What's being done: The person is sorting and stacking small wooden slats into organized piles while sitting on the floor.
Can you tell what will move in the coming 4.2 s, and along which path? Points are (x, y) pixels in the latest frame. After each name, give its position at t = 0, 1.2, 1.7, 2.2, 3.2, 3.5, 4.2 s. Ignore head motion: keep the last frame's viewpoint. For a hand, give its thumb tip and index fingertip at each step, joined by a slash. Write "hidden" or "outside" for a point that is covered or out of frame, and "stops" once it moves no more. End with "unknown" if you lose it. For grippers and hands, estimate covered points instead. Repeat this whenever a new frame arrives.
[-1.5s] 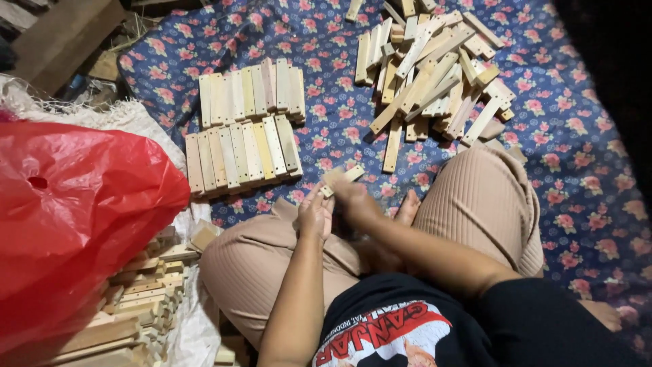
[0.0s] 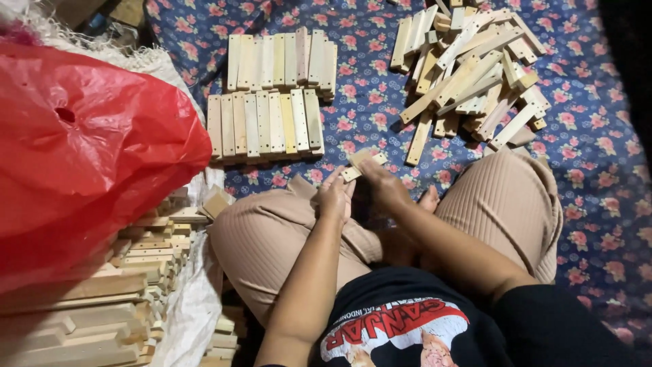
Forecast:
small sandpaper piece: (361, 159) (338, 169) (347, 166) (370, 157) (373, 154) (364, 165) (369, 165)
pale gray wooden slat: (364, 167) (354, 170) (353, 170) (357, 172) (363, 171) (356, 179) (359, 178)
left hand: (340, 177)/(338, 166) (332, 181)/(329, 173) (329, 180)/(328, 169) (338, 174)/(336, 174) (357, 185)/(353, 175) (354, 189)/(355, 178) (354, 185)/(349, 171)
right hand: (372, 181)/(360, 166) (348, 195)/(339, 176) (357, 191)/(347, 170) (376, 170)/(373, 158) (380, 170)/(376, 151) (365, 183)/(364, 161) (363, 165)/(359, 164)

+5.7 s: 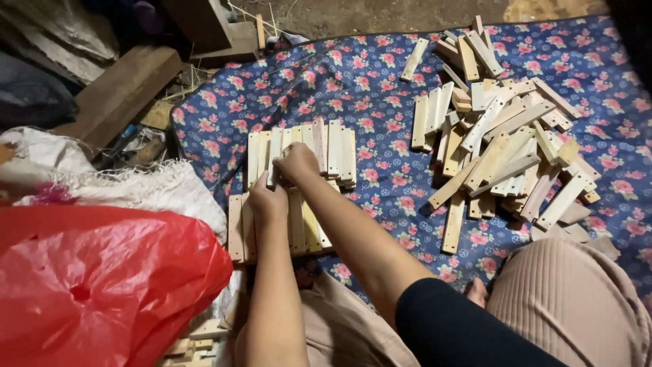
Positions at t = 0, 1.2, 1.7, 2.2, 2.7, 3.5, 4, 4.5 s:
small sandpaper piece: (286, 153) (335, 160) (475, 207) (402, 251) (400, 260) (405, 260) (400, 255) (384, 279)
tan wooden slat: (453, 185) (453, 185) (438, 187) (383, 275) (379, 271) (384, 271) (383, 271) (387, 268)
left hand: (277, 185)/(269, 172) (331, 177)/(325, 173) (430, 216)/(419, 199) (385, 309)/(370, 289) (382, 299)/(369, 281) (385, 297)/(375, 279) (386, 293)/(375, 276) (380, 293)/(374, 281)
right hand: (271, 162)/(284, 161) (330, 163)/(332, 158) (476, 215)/(472, 202) (414, 253)/(398, 245) (399, 277)/(396, 256) (409, 276)/(405, 254) (396, 251)/(406, 247) (392, 303)/(379, 278)

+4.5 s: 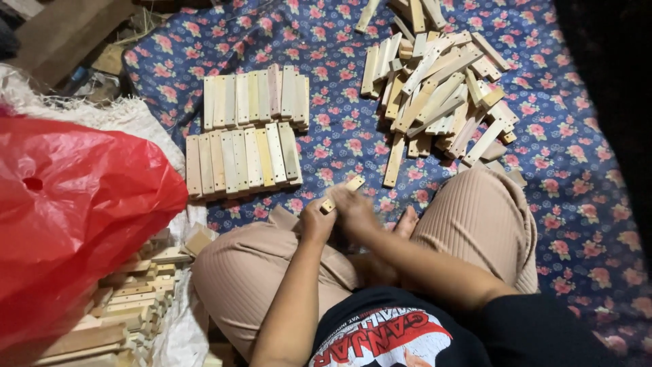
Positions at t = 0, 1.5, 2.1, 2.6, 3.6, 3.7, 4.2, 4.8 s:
small sandpaper piece: (336, 194) (350, 178) (346, 184) (332, 196) (356, 174) (362, 173) (346, 178) (351, 181)
right hand: (343, 214)/(331, 192) (357, 197)/(345, 176) (343, 207)/(342, 185) (326, 225)/(326, 195) (354, 192)/(355, 178) (357, 188)/(359, 169) (347, 176)/(354, 179) (353, 198)/(343, 180)

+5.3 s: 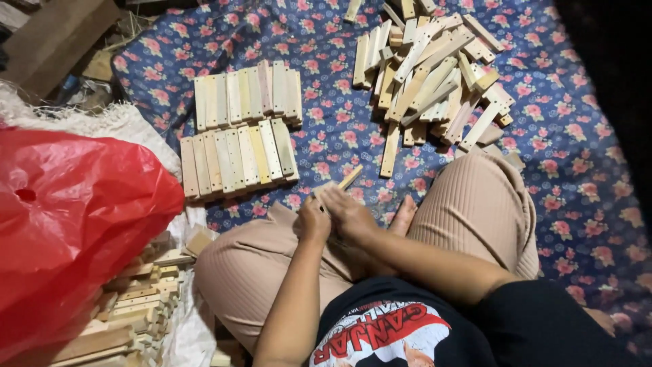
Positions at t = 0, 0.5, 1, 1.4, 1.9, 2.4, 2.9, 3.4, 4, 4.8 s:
small sandpaper piece: (324, 191) (326, 189) (351, 167) (344, 171) (345, 172) (317, 185) (330, 179) (352, 165) (327, 181) (357, 162)
left hand: (325, 205)/(322, 202) (330, 205)/(327, 201) (327, 197)/(320, 183) (318, 190)/(317, 181) (307, 187)/(308, 180) (308, 188)/(309, 183) (314, 189)/(316, 186) (314, 188)/(316, 184) (313, 187)/(314, 184) (320, 184)/(319, 184)
right hand: (331, 214)/(323, 195) (338, 212)/(331, 192) (365, 194)/(345, 168) (355, 190)/(341, 172) (351, 193)/(337, 174) (321, 211)/(310, 187) (344, 207)/(329, 185) (348, 187)/(347, 164) (335, 206)/(323, 185) (357, 179)/(352, 160)

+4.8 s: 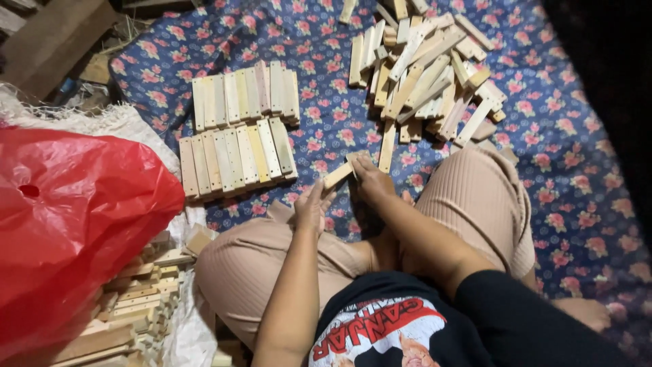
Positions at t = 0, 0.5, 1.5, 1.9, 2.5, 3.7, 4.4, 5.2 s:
small sandpaper piece: (358, 160) (343, 168) (323, 186) (324, 184) (353, 168) (352, 161) (281, 130) hidden
tan wooden slat: (340, 174) (333, 180) (338, 175) (340, 176) (341, 183) (340, 183) (268, 113) (215, 86)
left hand: (321, 181)/(319, 182) (330, 191)/(327, 184) (322, 202)/(323, 194) (321, 204)/(326, 195) (331, 195)/(327, 183) (328, 194)/(325, 185) (265, 129)/(255, 130) (227, 94)/(228, 103)
right hand: (357, 177)/(352, 158) (348, 182)/(338, 165) (332, 207)/(322, 188) (331, 206)/(320, 185) (352, 185)/(348, 169) (361, 182)/(350, 162) (269, 118)/(275, 114) (238, 88)/(238, 88)

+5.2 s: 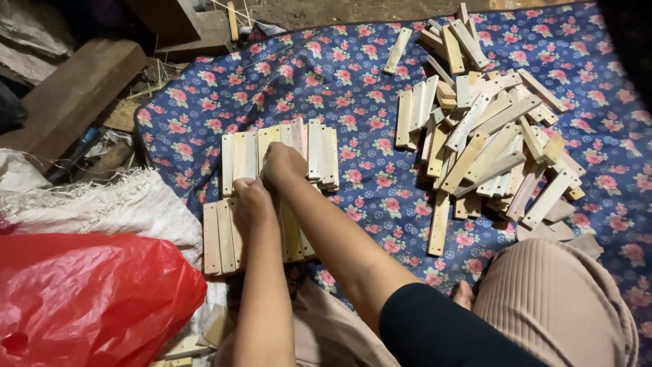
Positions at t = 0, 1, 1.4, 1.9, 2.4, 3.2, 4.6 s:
small sandpaper piece: hidden (469, 223) (393, 278) (376, 287) (366, 301) (375, 303) (403, 264)
tan wooden slat: (240, 158) (230, 173) stops
light wooden slat: (439, 224) (408, 239) (364, 276) (372, 267) (371, 262) (380, 264) (375, 270)
left hand: (255, 177)/(255, 184) (412, 278)/(400, 262) (375, 320)/(357, 300) (376, 312)/(358, 293) (363, 304)/(358, 293) (370, 308)/(366, 296) (383, 314)/(372, 296)
right hand: (268, 163)/(268, 162) (469, 226)/(478, 211) (402, 302)/(386, 280) (378, 311)/(367, 285) (373, 336)/(365, 307) (383, 331)/(372, 308) (398, 289)/(396, 263)

